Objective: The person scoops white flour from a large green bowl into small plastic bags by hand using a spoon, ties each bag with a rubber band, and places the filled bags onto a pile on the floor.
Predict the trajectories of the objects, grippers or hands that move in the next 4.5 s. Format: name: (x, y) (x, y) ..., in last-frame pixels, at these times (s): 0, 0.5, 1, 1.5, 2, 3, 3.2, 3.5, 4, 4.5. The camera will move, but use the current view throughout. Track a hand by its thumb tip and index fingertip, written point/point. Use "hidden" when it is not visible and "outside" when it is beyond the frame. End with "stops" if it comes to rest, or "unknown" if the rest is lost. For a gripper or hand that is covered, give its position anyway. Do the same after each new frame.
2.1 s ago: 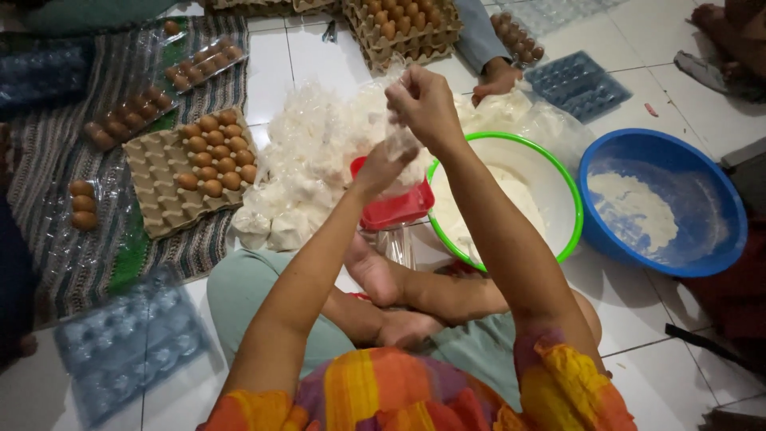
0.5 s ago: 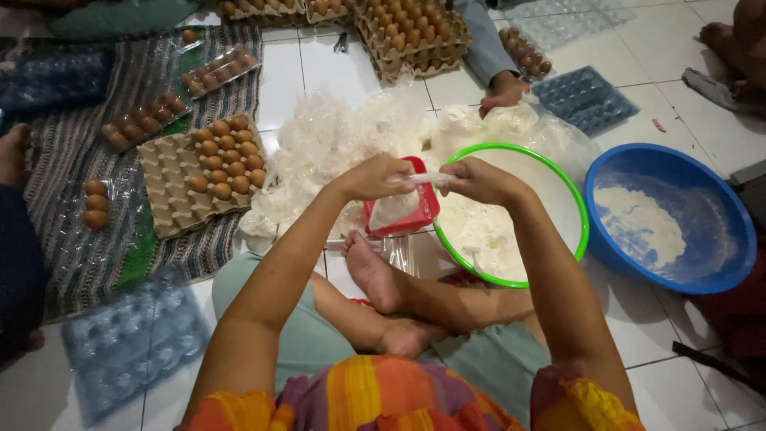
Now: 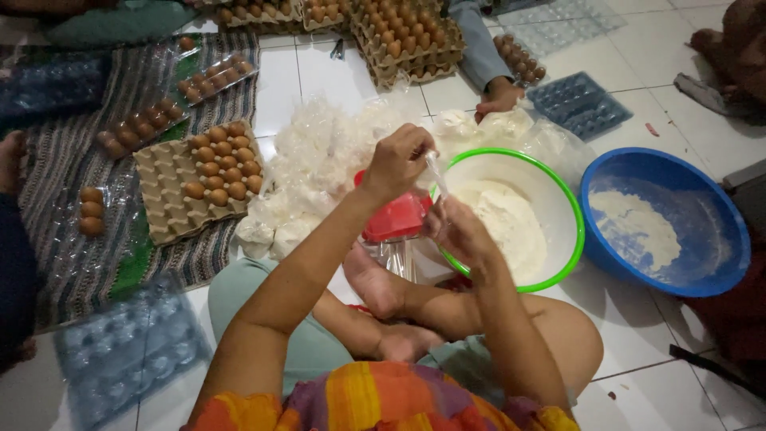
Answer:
small plastic bag of flour: (431, 204) (411, 210) (401, 197) (403, 190) (403, 199) (405, 200) (403, 192) (403, 200) (423, 195) (344, 184)
left hand: (434, 155)/(432, 151) (427, 180)/(427, 174) (392, 170)/(394, 163) (398, 174)/(400, 170) (400, 179)/(402, 179) (404, 182)/(403, 182) (401, 180)/(401, 177) (403, 180)/(410, 170) (423, 170)/(418, 163) (234, 186)/(237, 176)
right hand: (448, 205)/(442, 219) (442, 177)/(434, 176) (390, 180)/(398, 167) (405, 177)/(431, 150) (405, 181)/(427, 153) (413, 182)/(413, 168) (399, 200)/(401, 175) (404, 169)/(408, 169) (417, 129)/(419, 134) (351, 121)/(357, 130)

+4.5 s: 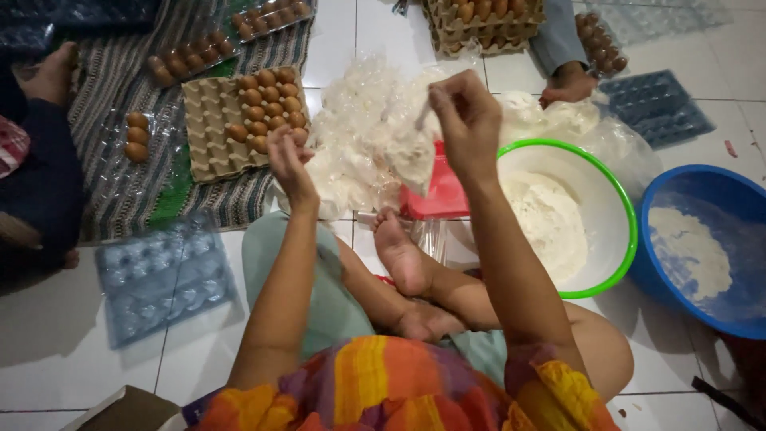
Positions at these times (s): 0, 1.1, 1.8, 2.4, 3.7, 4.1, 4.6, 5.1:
small plastic bag of flour: (410, 158) (347, 215) (367, 182) (355, 190) hidden hidden hidden hidden
pack of clear plastic bags: (429, 237) (429, 237) hidden hidden (435, 232) (432, 233) (431, 233) (486, 244)
left hand: (286, 138)/(290, 128) (286, 177)/(297, 175) (281, 178)/(294, 175) (321, 185)/(321, 180) (372, 232)/(375, 220) (379, 232)/(379, 225) (418, 253)/(411, 216) (398, 225)/(398, 211)
right hand: (431, 90)/(436, 101) (331, 189)/(335, 190) (354, 126)/(348, 127) (372, 162)/(363, 155) (434, 242)/(444, 233) (444, 239)/(453, 237) (446, 233)/(442, 236) (522, 243)/(533, 246)

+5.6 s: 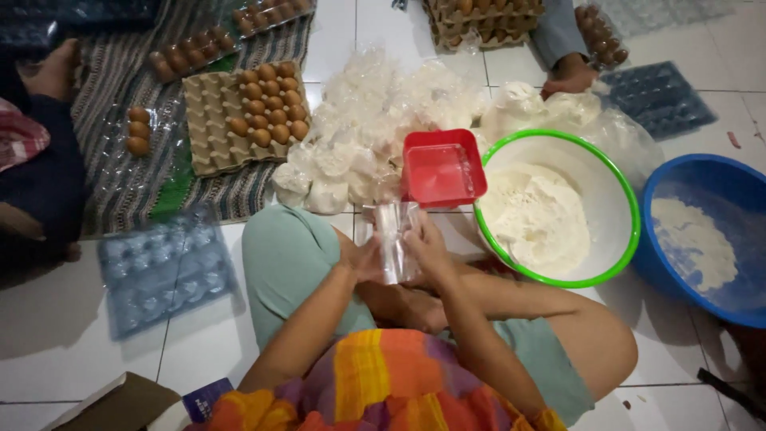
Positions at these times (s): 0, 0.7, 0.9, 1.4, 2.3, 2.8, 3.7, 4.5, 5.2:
pack of clear plastic bags: (395, 241) (394, 237) (403, 243) (394, 236) (403, 247) (401, 255) (396, 254) (395, 256) (387, 246)
single empty clear plastic bag: hidden hidden hidden hidden hidden hidden (431, 232) (430, 232) (455, 238)
left hand: (377, 231)/(395, 241) (379, 204)/(399, 214) (392, 218)/(400, 219) (385, 218)/(400, 223) (400, 223)/(400, 217) (413, 234)/(409, 223) (415, 244)/(408, 226) (411, 238)/(402, 223) (375, 212)/(353, 204)
right hand: (408, 233)/(409, 215) (383, 242)/(417, 210) (402, 236)/(435, 211) (385, 251)/(392, 226) (422, 236)/(438, 219) (411, 241)/(413, 241) (455, 225)/(453, 232) (456, 221)/(452, 233) (542, 230)/(523, 241)

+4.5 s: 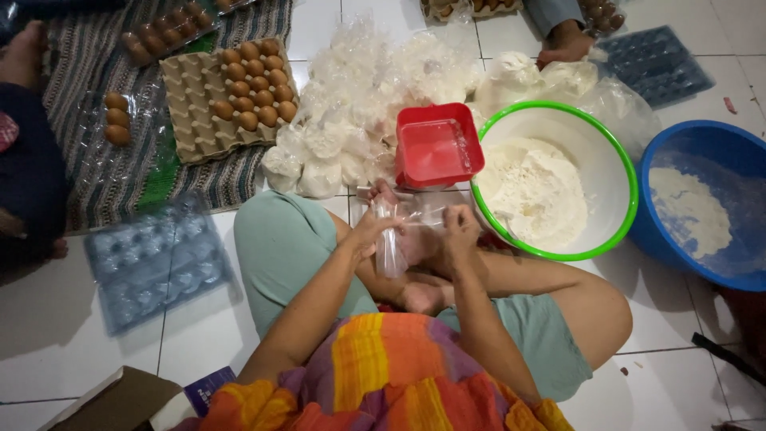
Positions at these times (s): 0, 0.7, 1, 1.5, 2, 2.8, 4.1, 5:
pack of clear plastic bags: (390, 242) (382, 232) (383, 228) (390, 224) (384, 224) (388, 224) (386, 215) (378, 221)
single empty clear plastic bag: (425, 215) (450, 221) (454, 223) (445, 215) (458, 218) (463, 219) (430, 213) (448, 220)
left hand: (405, 223)/(396, 208) (367, 197)/(344, 190) (378, 198)/(344, 191) (413, 232)/(398, 194) (388, 210)/(382, 211) (388, 205)/(384, 212) (398, 211)/(387, 213) (373, 228)/(380, 222)
right hand: (451, 203)/(448, 215) (538, 208)/(519, 220) (539, 209)/(522, 220) (509, 201)/(501, 215) (551, 206)/(540, 215) (559, 212)/(548, 219) (459, 209)/(459, 217) (502, 212)/(513, 217)

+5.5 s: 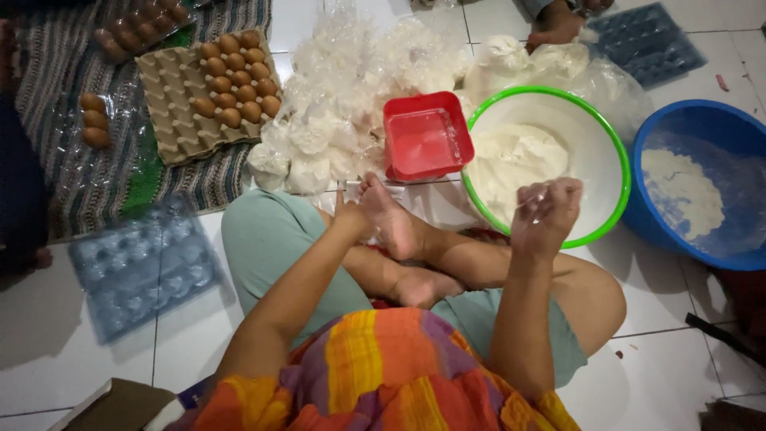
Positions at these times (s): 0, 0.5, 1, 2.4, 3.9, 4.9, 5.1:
single empty clear plastic bag: (527, 213) (433, 202) (430, 208) (441, 206) (444, 213) (448, 207) (455, 211)
left hand: (381, 229)/(368, 211) (435, 212)/(434, 168) (425, 195)/(415, 197) (429, 199)/(424, 202) (428, 210)/(437, 182) (440, 182)/(445, 205) (448, 183)/(449, 210)
right hand: (551, 179)/(559, 196) (449, 206)/(448, 219) (432, 214)/(452, 172) (428, 221)/(441, 185) (418, 224)/(428, 231) (427, 210)/(435, 230) (467, 187)/(468, 204)

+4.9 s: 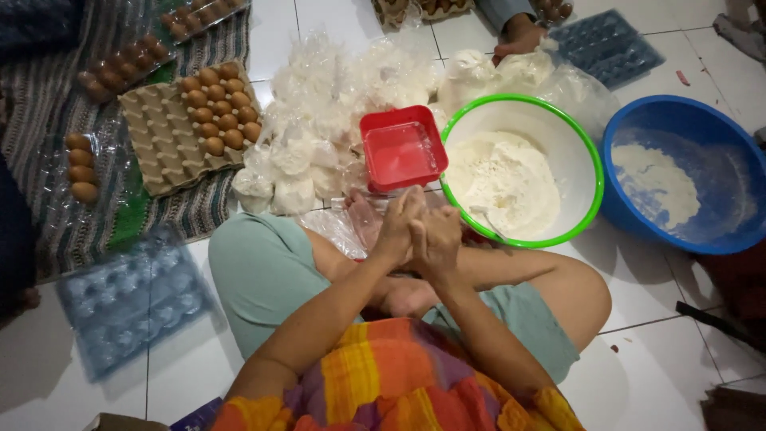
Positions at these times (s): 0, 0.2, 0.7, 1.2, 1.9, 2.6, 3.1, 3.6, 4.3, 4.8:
left hand: (418, 192)/(425, 213) (425, 192)/(429, 218) (430, 190)/(425, 203) (428, 195)/(421, 184) (424, 197)/(423, 201) (428, 198)/(427, 202) (436, 221)/(421, 207) (436, 223)/(427, 222) (442, 228)/(428, 230) (403, 194)/(400, 187)
right hand: (409, 220)/(419, 239) (446, 195)/(449, 211) (443, 211)/(433, 213) (429, 209)/(444, 210) (441, 200)/(451, 209) (421, 222)/(433, 210) (444, 205)/(456, 215) (462, 208)/(471, 188) (460, 196)/(468, 182) (444, 213)/(433, 188)

